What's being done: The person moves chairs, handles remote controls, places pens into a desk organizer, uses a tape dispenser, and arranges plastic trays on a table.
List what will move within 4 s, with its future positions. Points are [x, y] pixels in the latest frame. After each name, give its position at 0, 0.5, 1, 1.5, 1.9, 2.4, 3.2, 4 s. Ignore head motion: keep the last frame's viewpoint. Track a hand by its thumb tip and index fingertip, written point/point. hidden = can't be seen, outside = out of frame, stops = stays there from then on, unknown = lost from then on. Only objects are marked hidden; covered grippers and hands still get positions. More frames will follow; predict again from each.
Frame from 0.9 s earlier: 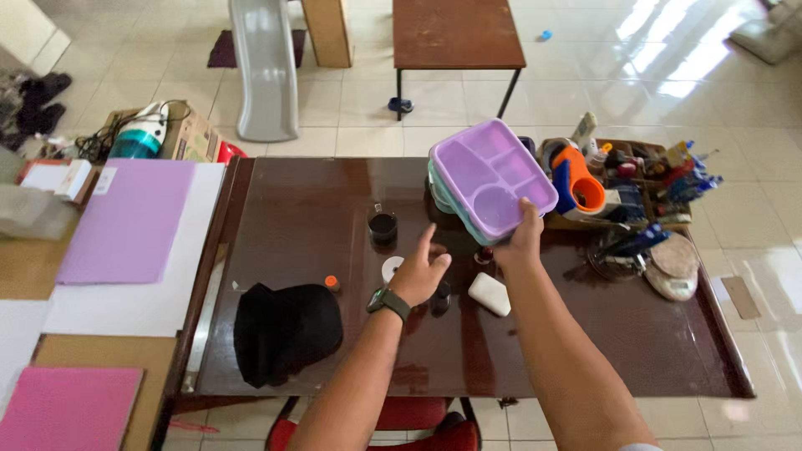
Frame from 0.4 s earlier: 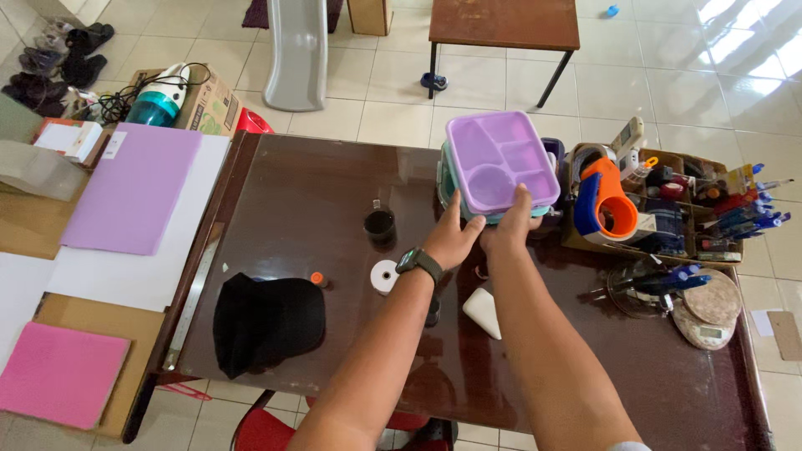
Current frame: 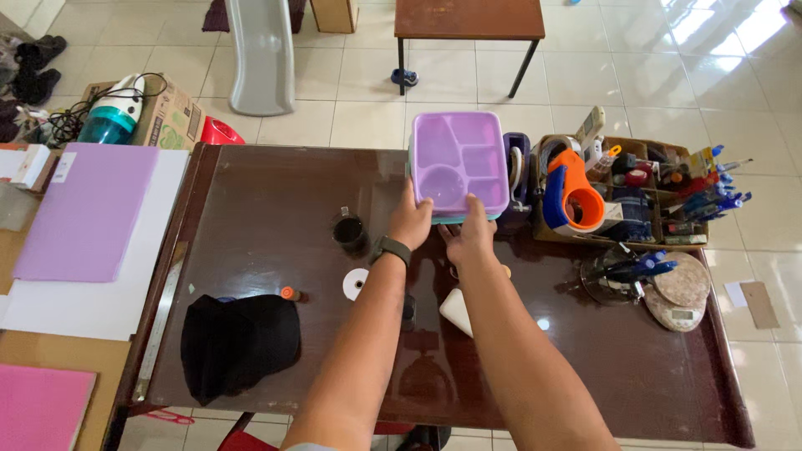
small black object: [409, 307] [409, 307] [409, 307] [407, 302] [406, 308] [388, 330] [379, 343] hidden
white paper roll: [356, 284] [356, 284] [356, 284] [356, 284] [356, 284] [356, 284] [356, 284] [309, 306]
left hand: [429, 199]/[408, 174] [417, 181]/[397, 163] [368, 317]/[357, 277] [352, 395]/[346, 355] [335, 405]/[330, 364] [308, 408]/[313, 366] [347, 320]/[336, 271] [314, 324]/[295, 283]
right hand: [472, 194]/[473, 197] [466, 195]/[472, 200] [404, 338]/[425, 295] [402, 323]/[421, 300] [397, 326]/[417, 319] [394, 353]/[406, 321] [438, 360]/[443, 343] [331, 303]/[350, 277]

